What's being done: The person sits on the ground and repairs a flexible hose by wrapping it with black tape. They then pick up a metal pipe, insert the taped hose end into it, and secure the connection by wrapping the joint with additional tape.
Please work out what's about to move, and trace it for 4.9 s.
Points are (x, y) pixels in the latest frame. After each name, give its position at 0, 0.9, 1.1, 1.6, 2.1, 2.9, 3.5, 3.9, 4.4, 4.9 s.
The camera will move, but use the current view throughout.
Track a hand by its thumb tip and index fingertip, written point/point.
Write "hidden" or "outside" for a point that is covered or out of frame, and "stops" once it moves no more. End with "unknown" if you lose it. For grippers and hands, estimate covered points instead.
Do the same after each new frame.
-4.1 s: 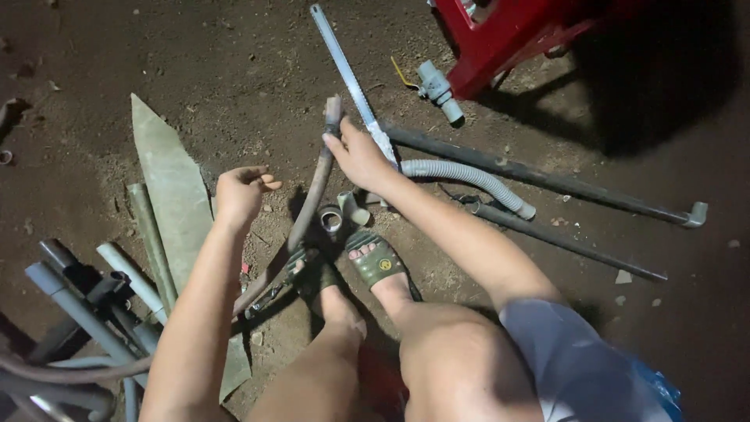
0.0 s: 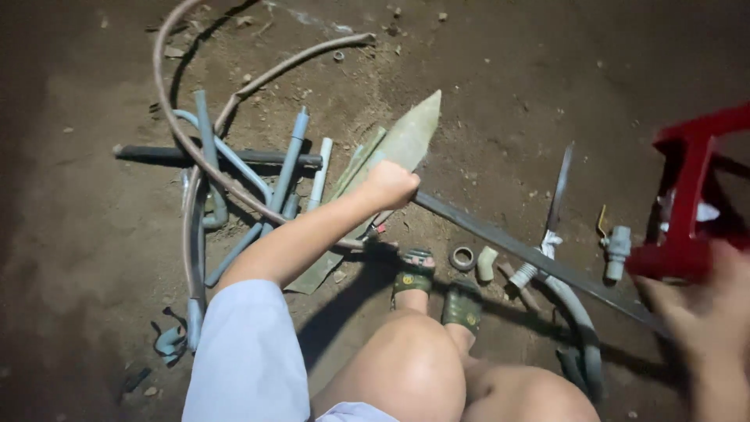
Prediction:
long brownish flexible hose: (193, 152) (193, 152) (193, 152) (193, 152) (193, 152) (212, 174) (223, 166) (232, 167) stops
long dark gray pipe with elbow: (533, 258) (568, 271) (574, 280) (584, 283) (451, 185) (508, 180) (510, 167) (517, 154) (540, 154) (546, 155)
left hand: (404, 193)/(401, 191) (444, 215)/(441, 192) (446, 213)/(441, 187) (446, 207)/(431, 184) (352, 62)/(346, 76) (371, 242)/(371, 236) (384, 244)/(389, 193) (399, 219)/(395, 197) (421, 209)/(410, 189) (436, 202)/(412, 196)
right hand: (601, 275)/(662, 223) (484, 244)/(487, 222) (481, 241)/(487, 220) (482, 241)/(487, 217) (545, 291)/(555, 282) (523, 121)/(522, 134) (533, 138)/(526, 145) (521, 143)/(511, 150) (541, 136)/(539, 151) (539, 141)/(536, 148)

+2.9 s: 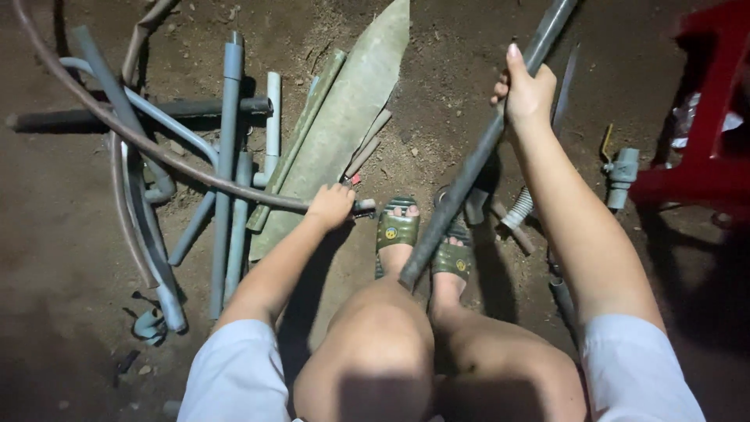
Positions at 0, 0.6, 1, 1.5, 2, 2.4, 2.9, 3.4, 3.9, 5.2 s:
long brownish flexible hose: (146, 147) (147, 144) (157, 146) (162, 148) (159, 153) (150, 152) (144, 148) (153, 159) (149, 156) (166, 153)
long dark gray pipe with elbow: (498, 127) (499, 104) (508, 91) (537, 90) (543, 89) (545, 90) (546, 93) (537, 94) (533, 94) (518, 112)
left hand: (348, 205)/(346, 197) (358, 223)/(357, 159) (372, 194)/(364, 167) (396, 184)/(380, 159) (414, 170)/(384, 166) (417, 171)/(383, 162) (428, 177)/(392, 163) (429, 192)/(399, 171) (421, 184)/(401, 171) (383, 188)/(368, 177)
right hand: (516, 48)/(514, 65) (527, 64)/(518, 74) (513, 76)/(500, 85) (539, 66)/(536, 86) (535, 71)/(531, 80) (531, 76)/(523, 86) (524, 85)/(515, 91) (521, 82)/(514, 85) (522, 83)/(515, 95) (497, 145)/(492, 148)

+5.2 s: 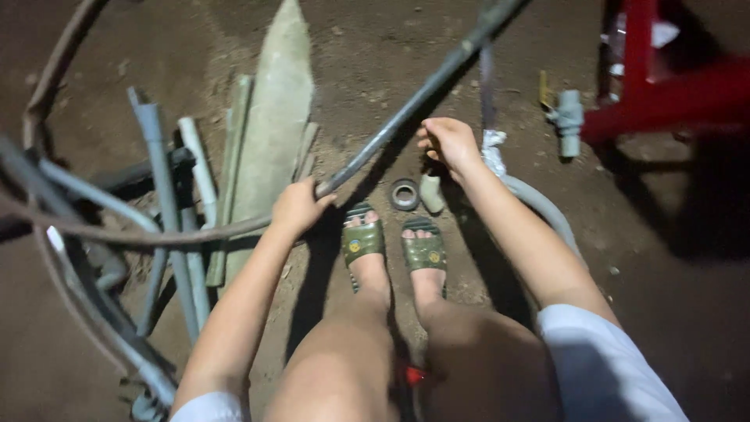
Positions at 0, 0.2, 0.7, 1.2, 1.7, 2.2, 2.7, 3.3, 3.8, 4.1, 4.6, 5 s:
long brownish flexible hose: (111, 236) (143, 248) (196, 246) (208, 233) (165, 238) (158, 224) (139, 223) (113, 235) (118, 265) (84, 279) (214, 244) (214, 244)
long dark gray pipe with elbow: (434, 84) (432, 92) (464, 86) (458, 86) (464, 77) (458, 74) (440, 61) (445, 63) (426, 85) (413, 96) (444, 102) (444, 102)
left hand: (331, 200)/(314, 194) (332, 203)/(316, 192) (358, 168)/(340, 164) (381, 147)/(364, 138) (399, 176)/(376, 173) (378, 165)/(366, 162) (383, 158)/(360, 159) (381, 167)/(358, 155) (302, 216)/(292, 197) (250, 231)/(243, 239) (301, 238)/(296, 227) (312, 244)/(304, 242)
right hand: (427, 122)/(425, 126) (471, 127)/(473, 138) (540, 155)/(542, 157) (478, 173)/(491, 159) (417, 117)/(414, 111) (421, 132)/(425, 124) (406, 109)/(408, 104) (410, 126)/(408, 117) (407, 145)/(399, 124) (418, 134)/(403, 113) (521, 133)/(526, 124) (544, 158)/(546, 164)

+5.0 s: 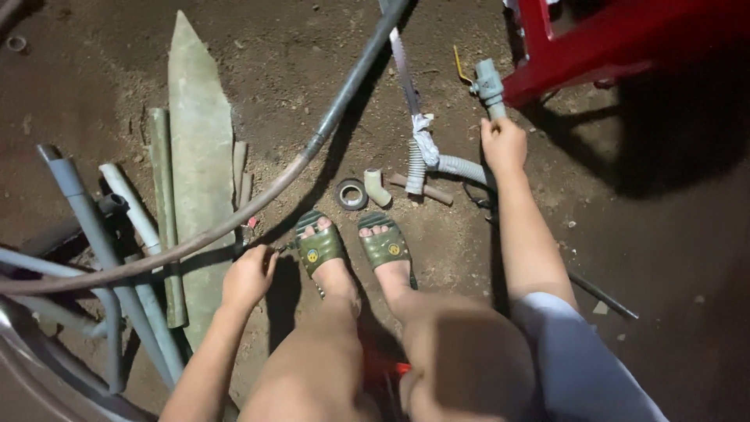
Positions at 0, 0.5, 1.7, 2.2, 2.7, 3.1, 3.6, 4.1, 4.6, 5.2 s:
roll of black tape: (352, 195) (352, 195) (363, 182) (365, 165) (370, 180) (368, 190) (367, 204) (372, 211) stops
left hand: (274, 258)/(266, 258) (338, 204)/(330, 201) (339, 174)/(356, 190) (341, 184)/(338, 171) (342, 193)/(345, 173) (346, 196)/(346, 186) (342, 200)/(338, 197) (344, 202)/(338, 205) (335, 210)/(329, 217) (340, 199)/(339, 203)
right hand: (484, 123)/(488, 129) (438, 133)/(438, 132) (371, 186)/(366, 154) (375, 160)/(368, 160) (375, 169)/(367, 160) (376, 180)/(369, 165) (374, 196)/(369, 186) (378, 199)/(371, 187) (365, 201)/(351, 192) (371, 213)/(344, 193)

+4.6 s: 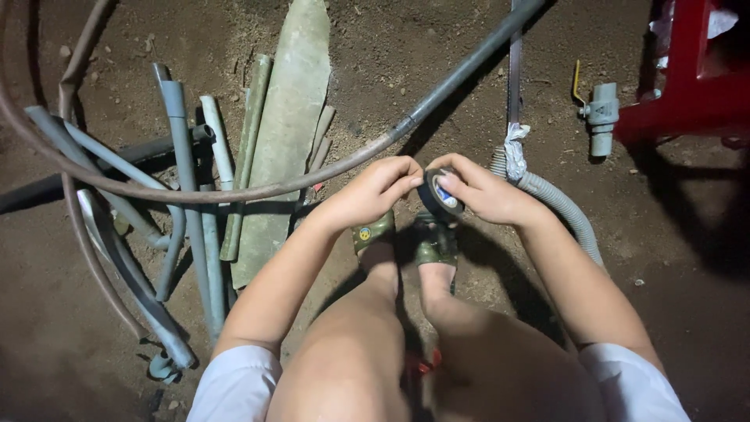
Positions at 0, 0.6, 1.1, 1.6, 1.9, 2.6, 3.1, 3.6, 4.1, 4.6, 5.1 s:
roll of black tape: (442, 193) (440, 194) (454, 206) (455, 224) (449, 224) (436, 230) (436, 237) (442, 238) (444, 232) (451, 185) (435, 152)
left hand: (419, 182)/(409, 187) (423, 172)/(419, 176) (424, 178)/(420, 183) (419, 168)/(419, 170) (409, 158)/(411, 161) (420, 259)/(437, 244) (452, 263)/(449, 279) (457, 266)/(453, 279) (448, 262)/(457, 231) (402, 150)/(389, 120) (412, 148)/(411, 108)
right hand: (446, 182)/(432, 169) (443, 196)/(422, 168) (456, 210)/(433, 179) (464, 223)/(436, 184) (458, 226)/(431, 185) (446, 254)/(418, 208) (450, 283)/(445, 265) (454, 274)/(448, 257) (449, 253)/(452, 246) (467, 181)/(469, 182) (437, 139)/(437, 134)

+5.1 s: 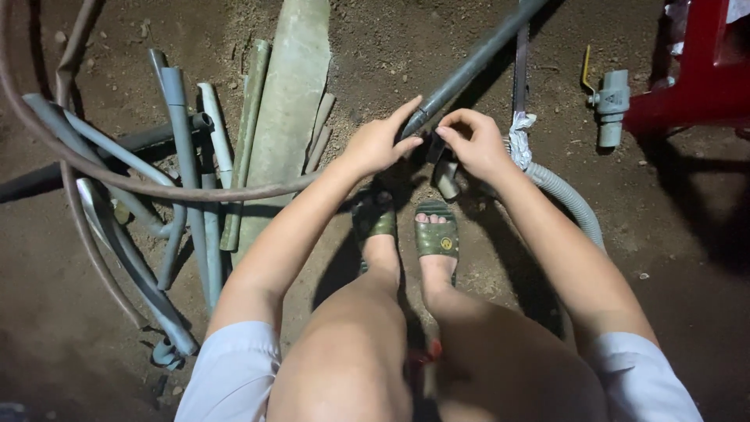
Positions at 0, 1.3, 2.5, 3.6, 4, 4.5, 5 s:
long brownish flexible hose: (158, 191) (167, 194) (171, 208) (171, 204) (167, 212) stops
long dark gray pipe with elbow: (478, 59) (490, 60) (495, 66) (494, 67) (500, 61) (496, 59) (491, 62)
roll of black tape: (439, 147) (442, 144) (414, 166) (420, 115) (412, 112) (406, 107) (426, 120)
left hand: (416, 142)/(415, 100) (431, 140)/(406, 138) (421, 122)/(419, 162) (422, 114)/(427, 130) (406, 109)/(416, 122) (402, 113)/(407, 112) (434, 150)/(432, 138)
right hand: (442, 133)/(442, 128) (441, 123)/(456, 118) (481, 66)/(470, 76) (476, 70)/(466, 80) (473, 77)/(462, 86) (468, 76)/(459, 85) (468, 73)/(461, 81)

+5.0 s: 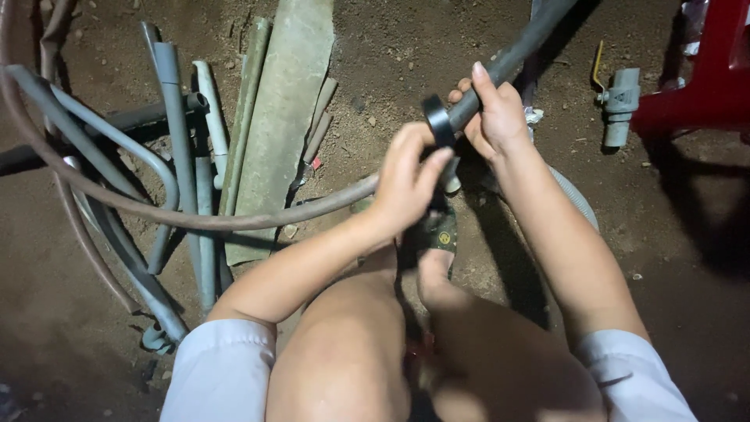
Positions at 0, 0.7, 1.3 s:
roll of black tape: (438, 122) (464, 176) (460, 169)
left hand: (445, 155)/(444, 142) (459, 212)/(462, 188) (459, 215)/(460, 177)
right hand: (483, 70)/(474, 78) (481, 76)/(472, 81) (479, 84)/(467, 93)

